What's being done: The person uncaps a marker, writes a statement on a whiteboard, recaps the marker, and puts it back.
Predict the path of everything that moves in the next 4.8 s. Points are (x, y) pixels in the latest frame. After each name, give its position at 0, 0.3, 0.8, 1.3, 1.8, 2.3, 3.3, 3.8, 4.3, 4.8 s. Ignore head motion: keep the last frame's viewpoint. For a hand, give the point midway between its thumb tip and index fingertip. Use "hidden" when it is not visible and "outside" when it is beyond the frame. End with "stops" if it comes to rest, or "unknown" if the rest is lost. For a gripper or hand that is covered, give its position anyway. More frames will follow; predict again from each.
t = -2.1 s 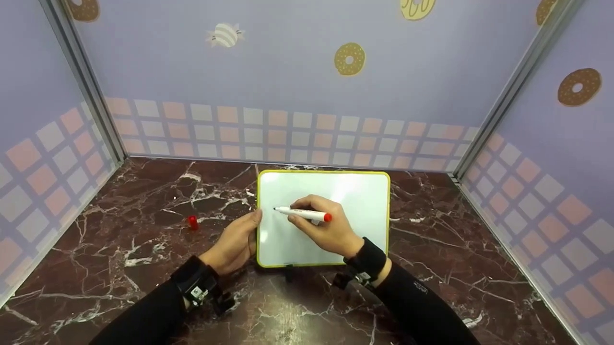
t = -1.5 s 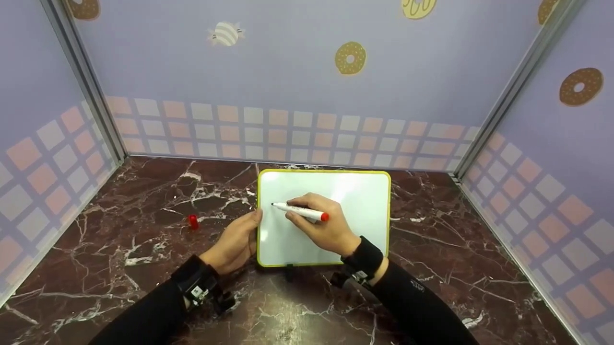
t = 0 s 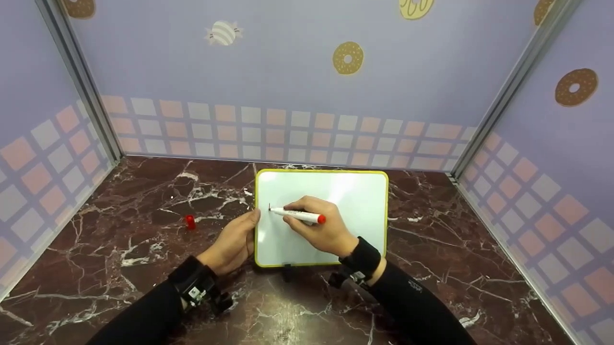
right hand: (281, 210) (281, 212) (282, 215) (280, 219) (280, 222) (279, 224) (282, 220) stops

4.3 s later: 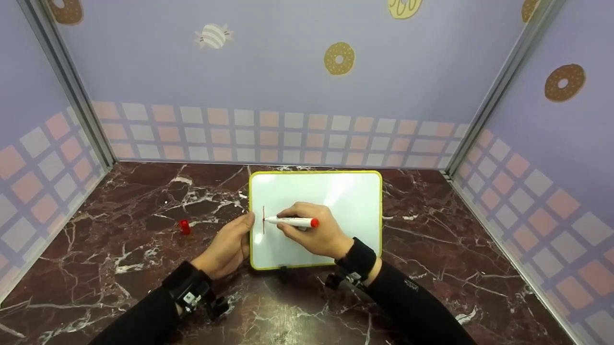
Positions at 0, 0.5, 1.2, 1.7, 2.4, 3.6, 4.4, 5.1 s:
white marker with red end: (292, 221) (292, 221) (295, 218) (298, 217) (300, 215) (303, 208) (302, 209) (302, 214)
right hand: (276, 218) (276, 217) (279, 216) (282, 214) (285, 213) (287, 206) (286, 206) (286, 213)

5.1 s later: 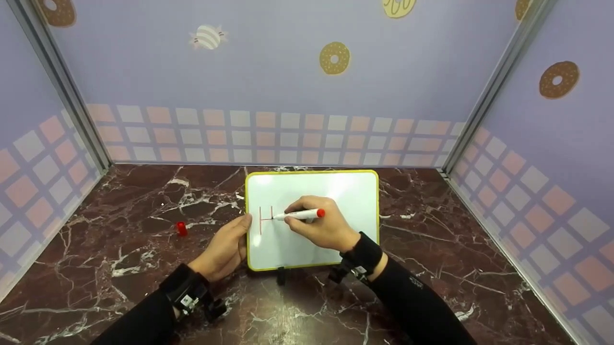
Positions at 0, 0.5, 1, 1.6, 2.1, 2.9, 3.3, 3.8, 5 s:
white marker with red end: (298, 215) (297, 219) (296, 222) (296, 223) (298, 220) (303, 215) (304, 215) (305, 213) (310, 208)
right hand: (283, 213) (282, 217) (281, 222) (281, 224) (283, 220) (288, 214) (288, 214) (289, 213) (295, 208)

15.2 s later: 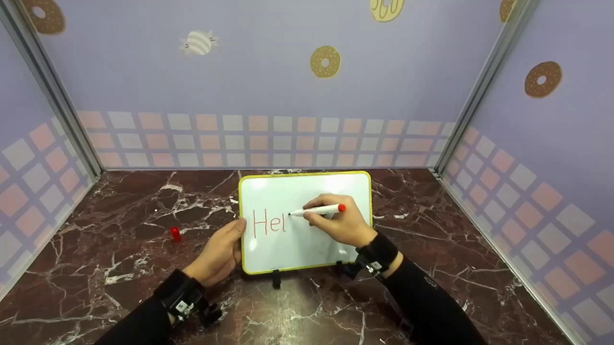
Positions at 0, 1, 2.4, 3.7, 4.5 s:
right hand: (300, 209) (299, 215) (299, 221) (305, 213) (307, 213)

